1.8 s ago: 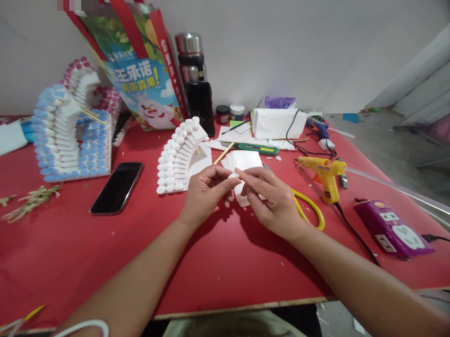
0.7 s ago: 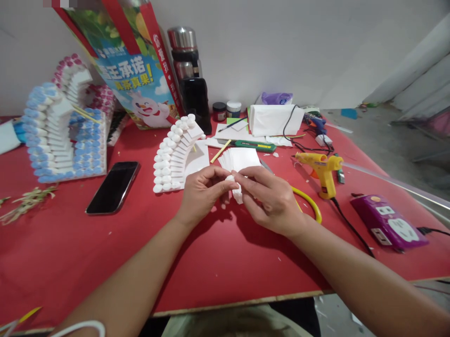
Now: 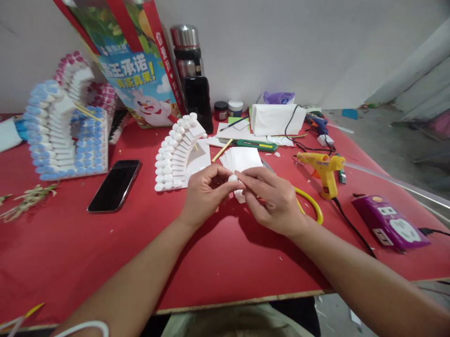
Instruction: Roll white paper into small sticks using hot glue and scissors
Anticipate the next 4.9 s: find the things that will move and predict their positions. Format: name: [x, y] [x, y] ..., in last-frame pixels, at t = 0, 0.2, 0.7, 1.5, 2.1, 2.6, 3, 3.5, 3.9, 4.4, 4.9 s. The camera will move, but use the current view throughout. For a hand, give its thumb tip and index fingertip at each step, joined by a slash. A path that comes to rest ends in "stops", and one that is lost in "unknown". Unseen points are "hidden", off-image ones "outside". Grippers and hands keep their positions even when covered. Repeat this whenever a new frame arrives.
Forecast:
scissors with red and yellow handles: [297, 199] [297, 199] [297, 199] [297, 199] [297, 199] [297, 199] [297, 199] [297, 199] [297, 199] [297, 199] [283, 195]
left hand: [244, 185]/[232, 182] [244, 183]/[231, 181] [233, 172]/[228, 173] [243, 182]/[243, 171] [237, 175]/[244, 172] [238, 176]/[237, 172] [242, 179]/[240, 175] [244, 181]/[242, 179] [241, 178]/[241, 179] [237, 175]/[238, 173] [246, 188]/[242, 181]
right hand: [250, 193]/[233, 178] [250, 193]/[233, 178] [258, 171]/[252, 171] [241, 179]/[246, 181] [247, 175]/[249, 178] [250, 174]/[251, 179] [244, 181]/[247, 180] [246, 180]/[248, 185] [252, 169]/[256, 179] [252, 174]/[254, 169] [284, 194]/[286, 186]

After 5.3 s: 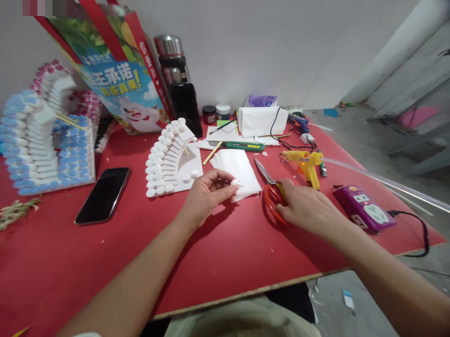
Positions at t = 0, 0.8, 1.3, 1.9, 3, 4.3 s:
small white paper roll: [236, 184] [232, 178] [229, 179] [240, 183] [229, 178] [229, 176]
scissors with red and yellow handles: [277, 191] [266, 204] [263, 205] [276, 206] [284, 201] [284, 201]
left hand: [240, 188]/[234, 183] [232, 184]/[226, 177] [237, 183]/[232, 180] [240, 188]/[234, 182] [233, 184]/[233, 177] [235, 178]/[229, 174]
right hand: [282, 203]/[281, 192] [252, 237]/[260, 190] [245, 234]/[253, 190] [259, 204]/[261, 198] [229, 179]/[234, 182] [231, 178]/[234, 176]

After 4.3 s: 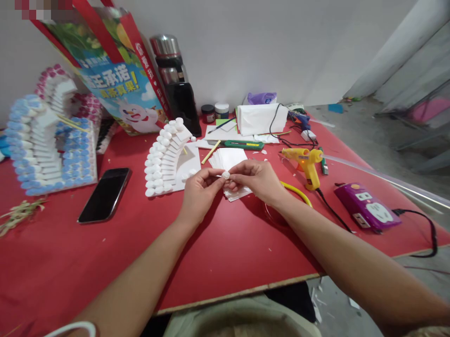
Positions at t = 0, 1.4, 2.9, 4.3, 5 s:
small white paper roll: [226, 175] [209, 163] [221, 173] [222, 179] [223, 180]
scissors with red and yellow handles: [284, 198] [284, 198] [292, 190] [258, 204] [258, 205]
left hand: [231, 177]/[226, 173] [213, 165]/[212, 166] [219, 173]/[223, 171] [224, 185]/[224, 179] [223, 185]/[221, 181]
right hand: [226, 176]/[231, 175] [240, 161]/[238, 163] [285, 197]/[285, 183] [248, 213]/[255, 192] [246, 212]/[254, 194]

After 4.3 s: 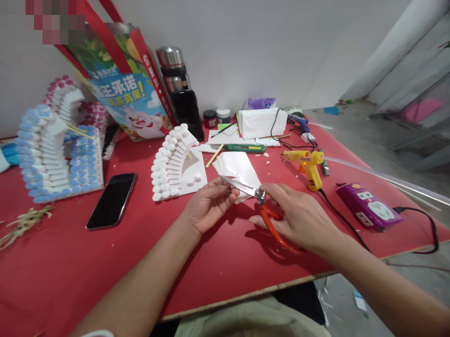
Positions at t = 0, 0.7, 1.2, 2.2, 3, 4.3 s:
scissors with red and yellow handles: [266, 205] [265, 206] [265, 206] [298, 186] [273, 194] [286, 200]
left hand: [231, 187]/[231, 182] [230, 188]/[229, 184] [229, 187]/[229, 184] [235, 189]/[238, 182] [189, 173]/[192, 175] [226, 183]/[231, 179]
right hand: [255, 215]/[261, 194] [253, 214]/[260, 195] [253, 210]/[261, 197] [289, 181]/[288, 191] [266, 200]/[282, 197] [246, 172]/[250, 177]

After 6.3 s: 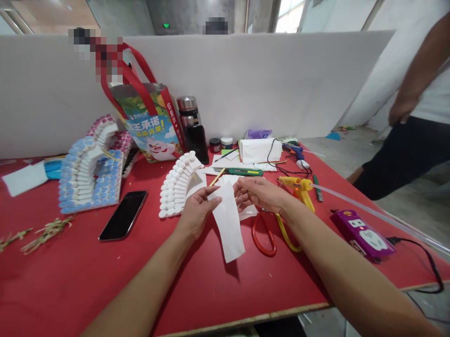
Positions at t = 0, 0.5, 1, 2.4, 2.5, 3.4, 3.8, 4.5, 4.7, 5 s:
thin white paper sheet: [228, 219] [235, 204] [237, 199] [237, 207] [237, 208] [239, 211] [239, 205] [241, 219] [241, 216] [243, 215]
left hand: [224, 198]/[218, 188] [221, 195]/[218, 197] [217, 197]/[222, 191] [227, 201]/[229, 203] [228, 203]/[230, 204] [225, 201]/[226, 200] [218, 200]/[222, 195] [221, 208]/[229, 203] [221, 205]/[229, 200] [228, 205]/[229, 206]
right hand: [236, 183]/[234, 195] [231, 197]/[229, 191] [238, 190]/[235, 189] [234, 195]/[238, 199] [230, 197]/[237, 196] [230, 204]/[235, 199] [236, 195]/[238, 192] [226, 208]/[227, 212] [228, 209]/[229, 208] [229, 210]/[232, 208]

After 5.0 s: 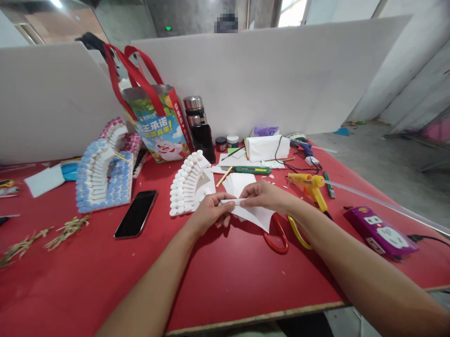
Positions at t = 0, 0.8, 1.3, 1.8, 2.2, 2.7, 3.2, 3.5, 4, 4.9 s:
thin white paper sheet: [252, 213] [255, 215] [260, 213] [260, 210] [264, 216] [241, 204] [242, 206] [261, 214] [234, 202] [256, 211]
left hand: [237, 202]/[239, 203] [233, 204]/[238, 202] [234, 200]/[236, 198] [237, 204]/[238, 208] [232, 201]/[235, 198] [234, 197]/[236, 209] [238, 210]/[236, 217] [233, 205]/[232, 211] [233, 195]/[234, 210] [232, 199]/[228, 206]
right hand: [239, 207]/[241, 205] [241, 194]/[232, 201] [238, 209]/[243, 214] [236, 204]/[241, 211] [238, 198]/[243, 203] [242, 202]/[250, 208] [245, 209]/[252, 213] [240, 203]/[247, 208] [240, 204]/[242, 209] [234, 200]/[238, 200]

